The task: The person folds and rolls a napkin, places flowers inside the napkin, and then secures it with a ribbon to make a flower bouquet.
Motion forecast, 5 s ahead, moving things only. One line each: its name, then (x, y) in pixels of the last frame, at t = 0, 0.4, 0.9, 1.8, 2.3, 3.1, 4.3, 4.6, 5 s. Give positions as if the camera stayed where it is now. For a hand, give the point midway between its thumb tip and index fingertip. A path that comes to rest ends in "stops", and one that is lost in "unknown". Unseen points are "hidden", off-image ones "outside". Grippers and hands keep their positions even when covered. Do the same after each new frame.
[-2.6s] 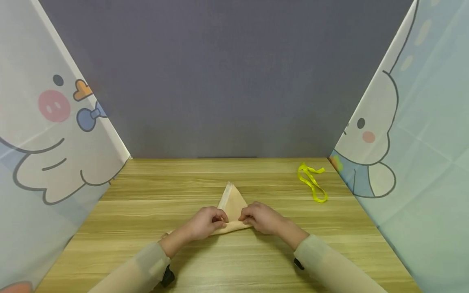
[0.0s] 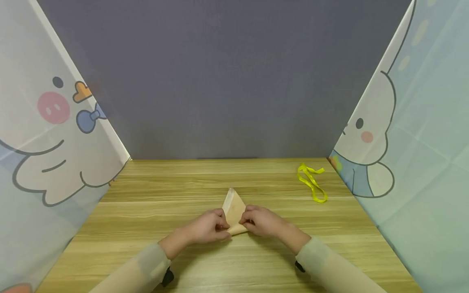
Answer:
left hand: (228, 238) (228, 238) (227, 228) (227, 234) (226, 231) (226, 229) (225, 223) (226, 227) (226, 230)

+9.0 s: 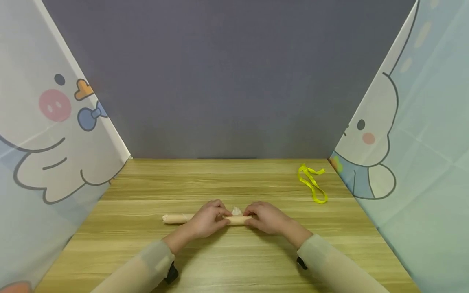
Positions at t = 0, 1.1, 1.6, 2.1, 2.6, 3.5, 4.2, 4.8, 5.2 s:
peach cloth napkin: (232, 221) (236, 221) (233, 218) (233, 207) (238, 207) stops
left hand: (230, 224) (233, 222) (231, 222) (234, 223) (237, 223) (237, 229) (240, 226) (241, 227) unknown
right hand: (244, 225) (245, 223) (244, 223) (243, 225) (242, 229) (243, 232) (246, 232) (287, 198) (324, 193)

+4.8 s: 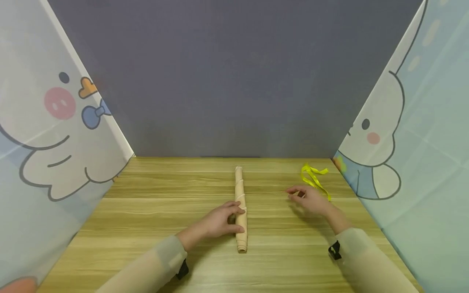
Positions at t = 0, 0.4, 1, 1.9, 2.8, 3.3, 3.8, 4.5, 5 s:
yellow ribbon: (315, 181) (315, 181) (317, 183) (295, 183) (264, 184) (255, 187) (254, 184) (252, 181) (248, 177)
right hand: (290, 198) (328, 193) (334, 205) (299, 186) (268, 181) (258, 184) (259, 186) (268, 185) (264, 181)

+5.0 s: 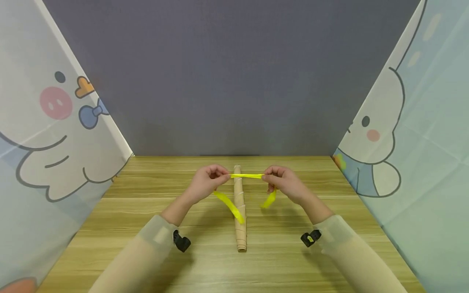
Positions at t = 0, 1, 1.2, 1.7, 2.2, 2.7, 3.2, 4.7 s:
yellow ribbon: (247, 176) (242, 180) (242, 182) (243, 182) (242, 177) (239, 165) (241, 169) (234, 180)
left hand: (228, 179) (219, 182) (219, 184) (219, 183) (220, 179) (223, 168) (229, 174) (235, 192)
right hand: (263, 180) (261, 182) (263, 184) (264, 185) (263, 179) (255, 169) (244, 173) (240, 190)

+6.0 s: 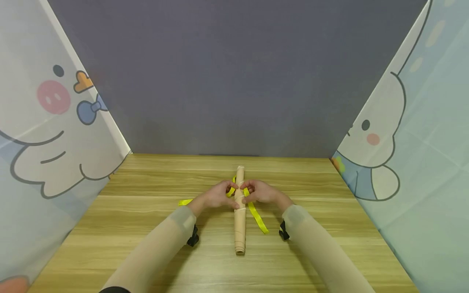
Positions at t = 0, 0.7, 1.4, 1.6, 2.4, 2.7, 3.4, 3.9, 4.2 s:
yellow ribbon: (244, 190) (245, 193) (245, 196) (246, 198) (246, 202) (246, 203) (246, 206) stops
left hand: (238, 200) (237, 201) (236, 206) (235, 208) (238, 215) (237, 215) (237, 221) (236, 223) (233, 219)
right hand: (241, 198) (240, 199) (241, 204) (241, 207) (241, 211) (242, 212) (242, 220) (242, 223) (247, 223)

